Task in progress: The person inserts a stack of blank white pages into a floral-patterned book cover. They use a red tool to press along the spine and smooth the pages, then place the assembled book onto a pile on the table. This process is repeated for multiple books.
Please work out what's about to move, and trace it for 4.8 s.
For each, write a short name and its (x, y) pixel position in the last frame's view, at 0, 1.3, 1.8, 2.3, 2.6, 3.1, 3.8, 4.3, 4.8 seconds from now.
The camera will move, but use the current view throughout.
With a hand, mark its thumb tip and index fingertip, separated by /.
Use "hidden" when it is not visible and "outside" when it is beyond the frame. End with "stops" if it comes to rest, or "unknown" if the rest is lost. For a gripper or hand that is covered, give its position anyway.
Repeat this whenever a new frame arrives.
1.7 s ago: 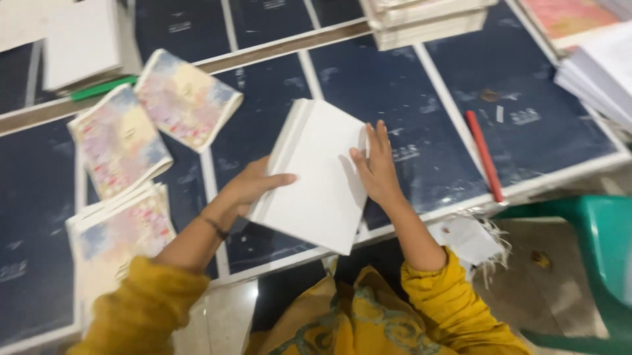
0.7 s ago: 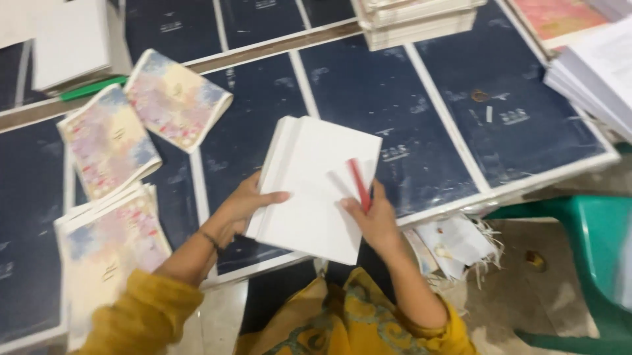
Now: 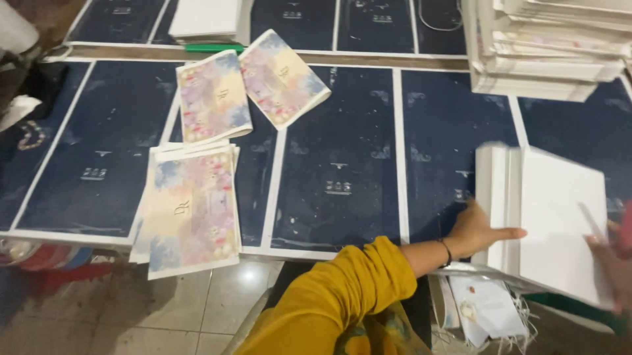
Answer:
stack of blank white pages: (541, 219) hidden (521, 210) stops
red stick tool: (625, 227) hidden (325, 258) (482, 230) (562, 228) outside (456, 221) (448, 218) (437, 209)
floral book cover: (283, 79) (318, 126) (350, 199) (363, 188) (353, 206) (352, 204) (339, 195) stops
blank white page insert: hidden hidden (567, 219) (567, 219) (567, 219) (565, 221) (404, 193) (398, 195) (390, 203)
left hand: (523, 233)/(471, 194) (329, 177)/(331, 175) (321, 253)/(323, 245) (280, 228)/(290, 214) (269, 239)/(278, 226) (284, 228)/(284, 217) (351, 241)/(348, 228) (350, 242)/(346, 226) (345, 241)/(349, 229)

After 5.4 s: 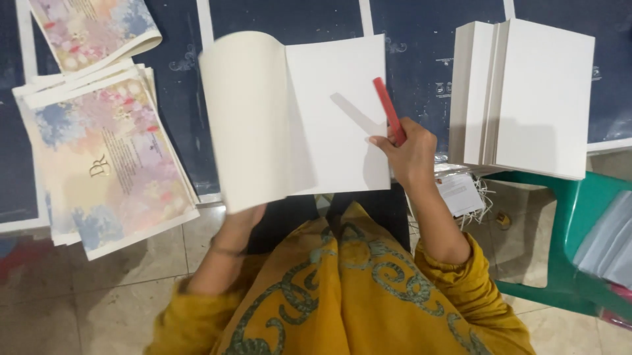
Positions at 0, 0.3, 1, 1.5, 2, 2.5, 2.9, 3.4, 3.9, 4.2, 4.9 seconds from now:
red stick tool: (390, 116) (398, 128) (331, 145) (300, 128) (392, 95) (402, 118) (401, 113) (403, 110) (394, 195) (414, 164) (406, 181)
floral book cover: (286, 120) (332, 117) (331, 118) (329, 125) (339, 118) (193, 115) (110, 160) stops
floral book cover: (94, 30) (94, 30) (94, 30) (94, 30) (94, 30) (94, 30) outside outside (361, 122) (359, 135) (337, 151)
left hand: (275, 178)/(273, 153) (355, 163)/(348, 126) (359, 233)/(363, 194) (263, 165)/(260, 145) (308, 142)/(280, 126) (150, 156)/(138, 147) (114, 65)/(90, 52) outside (285, 127)/(294, 118) (368, 162)/(362, 159) (384, 183)/(378, 178)
right hand: (376, 138)/(392, 139) (376, 152)/(391, 122) (326, 137)/(358, 148) (305, 125)/(317, 124) (391, 103)/(398, 96) (386, 117)/(387, 113) (384, 113)/(386, 110) (389, 107)/(387, 105) (446, 138)/(427, 131) (411, 152)/(395, 158) (374, 191)/(382, 177)

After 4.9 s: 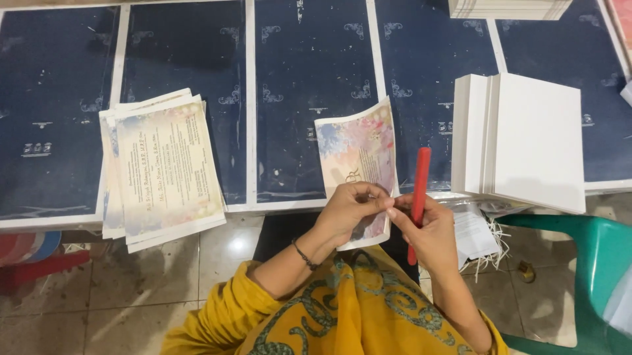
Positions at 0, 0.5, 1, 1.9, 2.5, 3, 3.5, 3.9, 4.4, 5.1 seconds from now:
red stick tool: (418, 202) (443, 160) (610, 151) (630, 168) (455, 160) (444, 158) (424, 151) (402, 149) (395, 177) (311, 169)
floral book cover: (357, 168) (353, 147) (334, 158) (331, 151) (324, 151) (331, 149) (329, 157) (314, 152) (354, 147) (352, 153)
blank white page insert: (538, 141) (538, 141) (541, 141) (567, 120) (379, 142) (380, 142) (374, 148) (360, 146) hidden hidden
left hand: (397, 202)/(392, 197) (286, 175)/(284, 164) (255, 183)/(246, 177) (279, 177)/(277, 170) (338, 203)/(338, 188) (338, 202)/(338, 190) (332, 232)/(346, 220) (319, 192)/(326, 174) (374, 192)/(364, 155) (365, 247)/(381, 218)
right hand: (389, 209)/(396, 198) (431, 186)/(441, 178) (555, 156)/(602, 171) (569, 159)/(591, 188) (416, 168)/(428, 159) (413, 169)/(427, 174) (408, 177)/(420, 170) (392, 173)/(404, 169) (386, 201)/(395, 170) (305, 164)/(330, 170)

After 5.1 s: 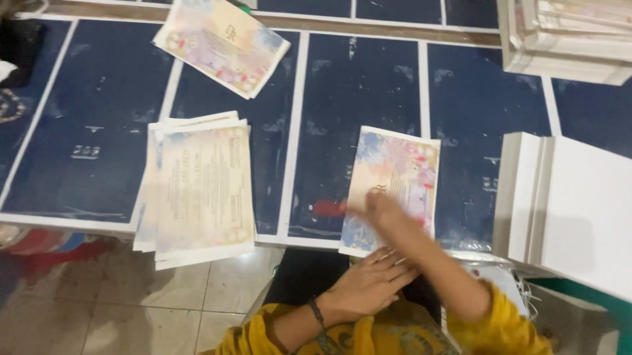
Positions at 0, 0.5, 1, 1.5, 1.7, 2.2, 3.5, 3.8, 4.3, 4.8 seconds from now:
red stick tool: (351, 209) (409, 201) (478, 193) (480, 193) (480, 196) (412, 234) outside outside (618, 285) (536, 193)
floral book cover: (391, 194) (394, 192) (268, 181) (223, 181) stops
floral book cover: (222, 44) (222, 44) (222, 44) (222, 35) (225, 33) (365, 164) (399, 190) (399, 190) (399, 190) (389, 178)
blank white page insert: hidden hidden hidden hidden hidden (582, 202) (582, 202) (592, 206) (565, 188) (459, 171)
left hand: (396, 296)/(418, 269) (357, 221)/(344, 200) (221, 201)/(219, 195) (250, 96)/(255, 97) (259, 86)/(264, 89) (352, 228)/(361, 214) (290, 215)/(281, 197) (279, 221)/(275, 204) (359, 228)/(365, 216) (395, 227)/(395, 213)
right hand: (346, 203)/(371, 213) (395, 195)/(422, 219) (476, 200)/(466, 201) (465, 203)/(465, 204) (466, 206)/(465, 206) (400, 235)/(402, 222) (604, 222)/outside (614, 218)/outside (621, 238)/(610, 239) (495, 198)/(511, 194)

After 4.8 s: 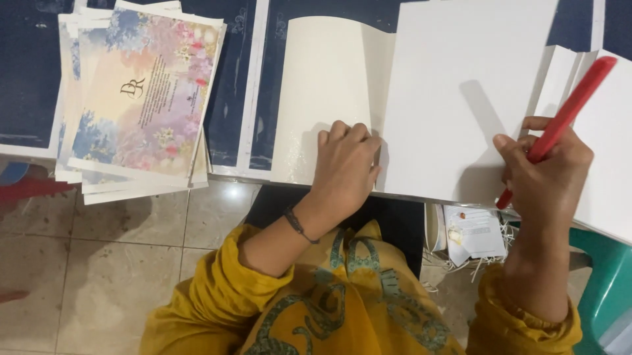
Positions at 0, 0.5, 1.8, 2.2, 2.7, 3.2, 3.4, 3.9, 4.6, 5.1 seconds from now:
red stick tool: (555, 130) (537, 125) (453, 110) (436, 150) (428, 145) (339, 112) (374, 42) (440, 91) (478, 105) (482, 105)
floral book cover: (373, 106) (375, 108) (334, 107) (388, 114) (384, 111) (380, 123) (376, 122) (385, 116) (142, 109) (142, 109)
blank white page insert: (462, 101) (452, 105) (389, 115) hidden hidden hidden hidden hidden hidden hidden
left hand: (376, 167)/(377, 151) (379, 171)/(380, 148) (288, 169)/(290, 146) (393, 170)/(388, 118) (388, 175)/(381, 121) (386, 253)/(408, 208) (366, 221)/(379, 196) (345, 151)/(333, 116) outside outside
right hand: (500, 136)/(522, 131) (488, 135)/(508, 129) (427, 144)/(444, 140) (415, 177)/(439, 145) (418, 168)/(433, 144) (336, 108)/(344, 121) (380, 58)/(361, 49) (456, 111)/(456, 89) (471, 120)/(474, 128) (470, 117)/(471, 115)

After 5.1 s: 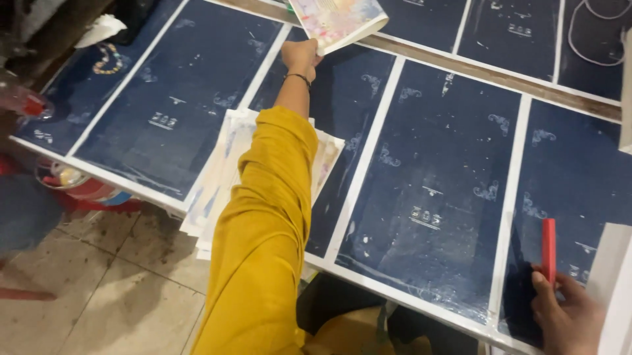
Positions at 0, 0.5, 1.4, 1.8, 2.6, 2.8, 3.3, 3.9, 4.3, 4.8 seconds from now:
red stick tool: (549, 264) (502, 277) (515, 287) (536, 316) (513, 320) (518, 311) (538, 284) outside outside outside
floral book cover: (338, 18) (431, 243) (468, 344) (469, 298) (472, 306) (477, 312) (419, 260) (437, 271) (440, 271) (443, 269)
left hand: (319, 40)/(312, 39) (381, 267)/(374, 260) (453, 277)/(472, 228) (491, 324)/(473, 312) (465, 310)/(462, 314) (458, 312)/(453, 309) (320, 225)/(313, 218) (337, 229)/(331, 220) (349, 238)/(350, 224) (363, 247)/(362, 237)
right hand: (537, 273)/(536, 269) (473, 292)/(480, 285) (501, 322)/(502, 324) (501, 313)/(489, 315) (453, 326)/(480, 327) (474, 325)/(489, 312) (525, 307)/(543, 298) outside outside outside

